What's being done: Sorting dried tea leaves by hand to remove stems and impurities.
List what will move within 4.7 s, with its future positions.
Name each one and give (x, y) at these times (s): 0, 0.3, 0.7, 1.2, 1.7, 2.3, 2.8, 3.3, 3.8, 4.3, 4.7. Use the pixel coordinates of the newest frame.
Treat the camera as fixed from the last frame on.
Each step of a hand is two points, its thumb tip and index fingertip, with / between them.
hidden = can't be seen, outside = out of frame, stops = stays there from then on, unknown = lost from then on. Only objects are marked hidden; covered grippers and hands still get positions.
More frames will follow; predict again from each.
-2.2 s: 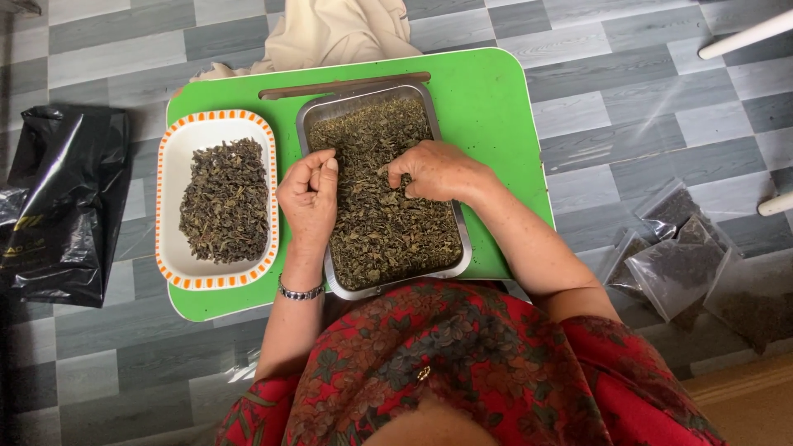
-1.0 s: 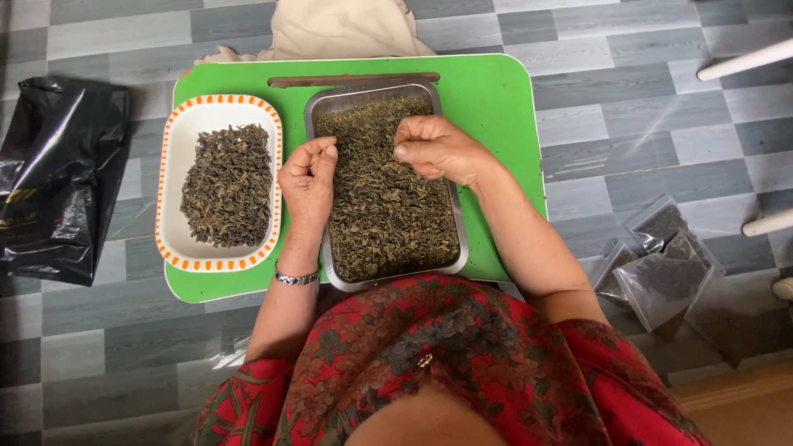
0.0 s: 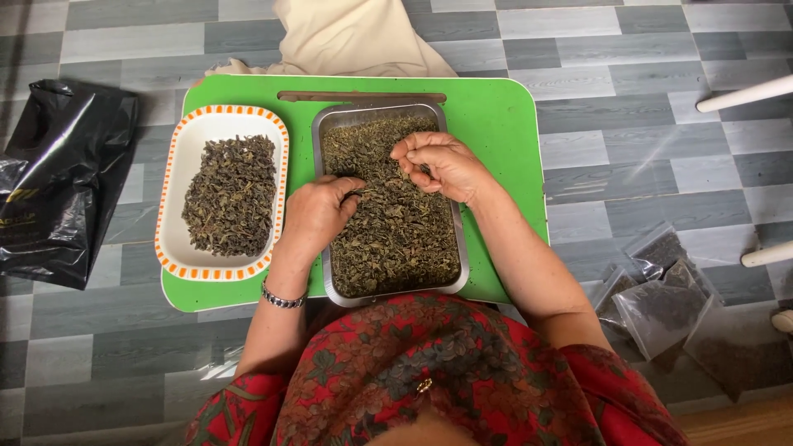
left hand: (357, 199)/(364, 189) (358, 193)/(364, 186) (350, 178)/(354, 177) (362, 173)/(371, 174) (369, 177)/(374, 188) (348, 167)/(358, 176) (337, 174)/(346, 166) (343, 180)/(349, 165) (365, 163)/(366, 155) (334, 150)/(341, 151) (327, 159)/(328, 149)
right hand: (410, 159)/(395, 156) (410, 157)/(395, 153) (409, 155)/(395, 150) (376, 184)/(370, 169) (371, 182)/(369, 173) (385, 171)/(381, 168) (390, 163)/(388, 156) (396, 155)/(394, 148) (397, 154)/(395, 149) (398, 152)/(398, 149) (372, 209)/(366, 206)

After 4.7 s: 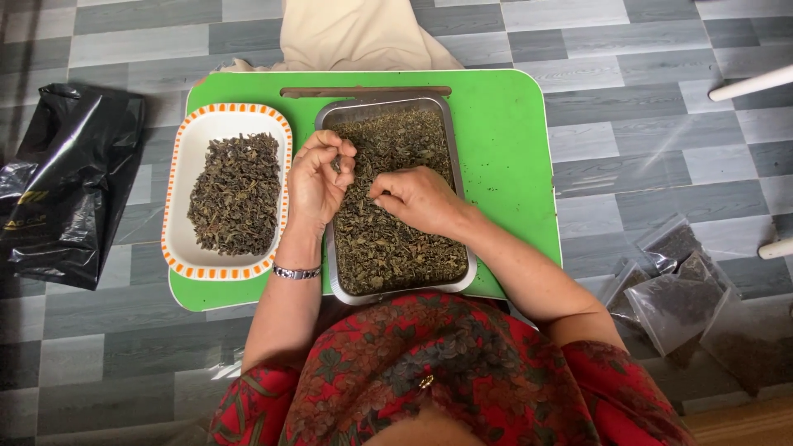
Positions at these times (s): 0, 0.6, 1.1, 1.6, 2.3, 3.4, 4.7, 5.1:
right hand: (379, 204)/(373, 201) (385, 175)/(378, 179) (369, 198)/(362, 206) (399, 186)/(386, 177) (380, 188)/(378, 186) (396, 156)/(384, 166) (368, 208)/(359, 195) (373, 202)/(367, 196)

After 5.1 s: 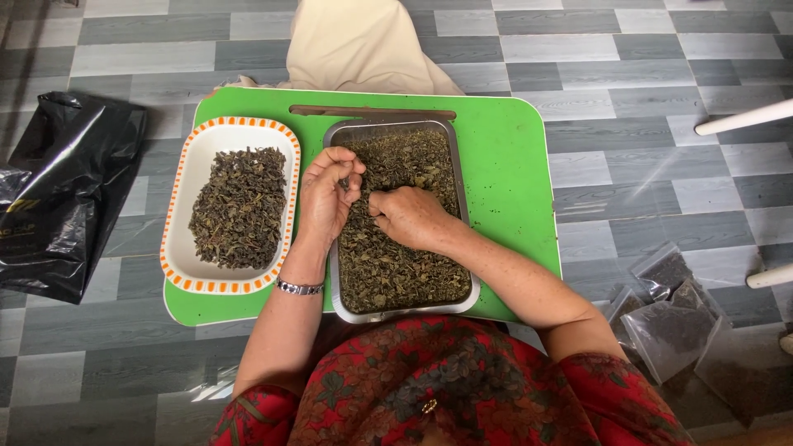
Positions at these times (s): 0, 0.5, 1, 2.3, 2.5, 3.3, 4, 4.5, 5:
small bunch of dried tea pieces: hidden (413, 196) hidden hidden (414, 203) (416, 186) (418, 176) (244, 134) hidden
left hand: (349, 167)/(349, 158) (348, 168)/(348, 158) (346, 166)/(346, 157) (341, 160)/(342, 151) (342, 160)/(342, 151) (348, 162)/(348, 152) (351, 166)/(357, 156) (355, 178)/(346, 179) (357, 163)/(362, 156)
right hand: (379, 221)/(373, 215) (387, 176)/(380, 186) (372, 208)/(366, 210) (372, 209)/(366, 205) (387, 185)/(380, 191) (406, 162)/(398, 178) (415, 125)/(403, 151) (217, 59)/(188, 103) (378, 80)/(366, 78)

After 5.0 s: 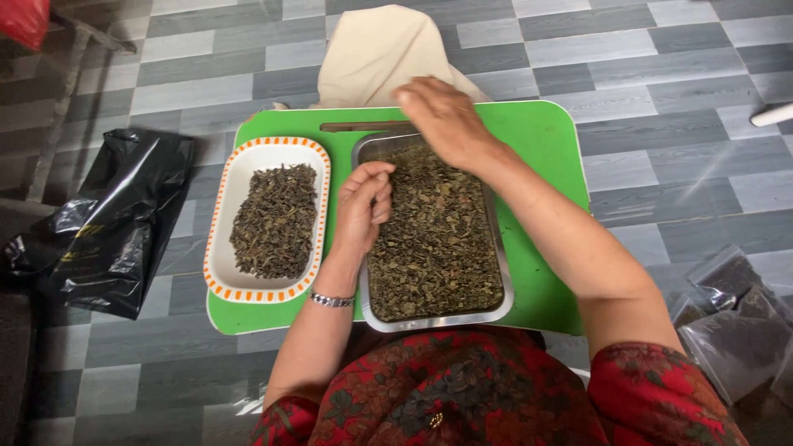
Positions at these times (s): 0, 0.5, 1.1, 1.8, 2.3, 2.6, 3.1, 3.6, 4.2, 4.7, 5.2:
left hand: (384, 176)/(389, 168) (311, 158)/(316, 157) (335, 307)/(336, 275) (333, 382)/(328, 396) (340, 408)/(328, 423) (345, 405)/(340, 418) (330, 413)/(336, 417) unknown
right hand: (402, 94)/(390, 93) (470, 133)/(464, 119) (471, 136)/(465, 119) (463, 136)/(459, 120) (458, 139)/(459, 121) (462, 140)/(462, 123) (461, 144)/(461, 124) (459, 155)/(457, 125) (461, 159)/(460, 136) (462, 155)/(461, 137) (438, 205)/(434, 193)

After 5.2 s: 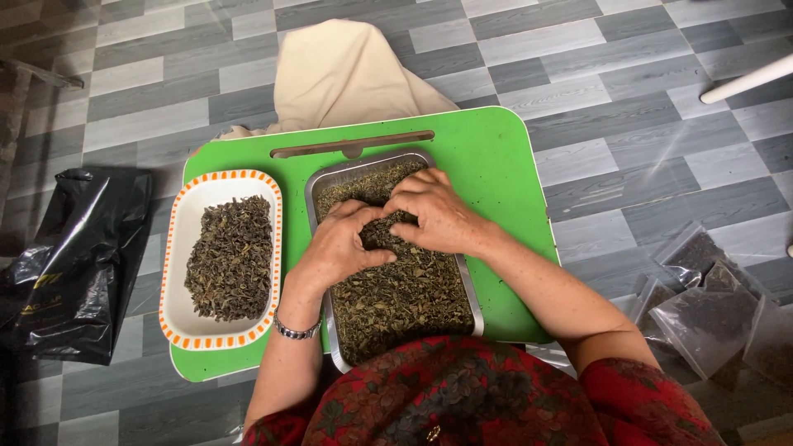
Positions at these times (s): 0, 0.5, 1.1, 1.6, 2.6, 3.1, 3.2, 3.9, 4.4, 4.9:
left hand: (390, 255)/(385, 214) (378, 237)/(377, 200) (331, 190)/(340, 170) (323, 185)/(329, 162) (410, 258)/(409, 224) (367, 203)/(371, 193) (359, 200)/(368, 191) (342, 196)/(358, 183) (362, 202)/(366, 191) (372, 201)/(371, 189)
right hand: (394, 227)/(389, 214) (394, 219)/(397, 218) (383, 263)/(381, 250) (370, 229)/(373, 233) (386, 175)/(378, 182) (389, 178)/(376, 174) (389, 178)/(378, 174) (378, 222)/(366, 213) (385, 196)/(379, 201) (377, 193)/(372, 197)

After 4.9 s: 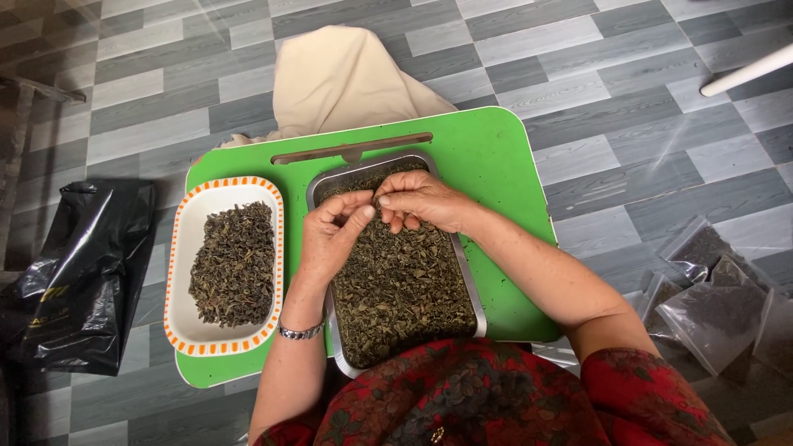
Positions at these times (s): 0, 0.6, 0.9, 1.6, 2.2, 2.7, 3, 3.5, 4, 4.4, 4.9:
left hand: (376, 207)/(374, 196) (386, 222)/(386, 219) (408, 259)/(415, 224) (363, 222)/(365, 213) (353, 228)/(368, 217) (358, 224)/(369, 215) (380, 236)/(384, 224) (387, 237)/(385, 234) (368, 214)/(367, 213) (350, 212)/(357, 201) (348, 212)/(360, 197)
right hand: (380, 200)/(376, 203) (390, 178)/(386, 179) (397, 170)/(394, 170) (404, 190)/(392, 197) (391, 238)/(380, 237) (387, 223)/(382, 225) (398, 189)/(393, 191) (396, 195)/(400, 202) (410, 242)/(408, 243) (415, 216)/(413, 218) (410, 244)/(405, 241)

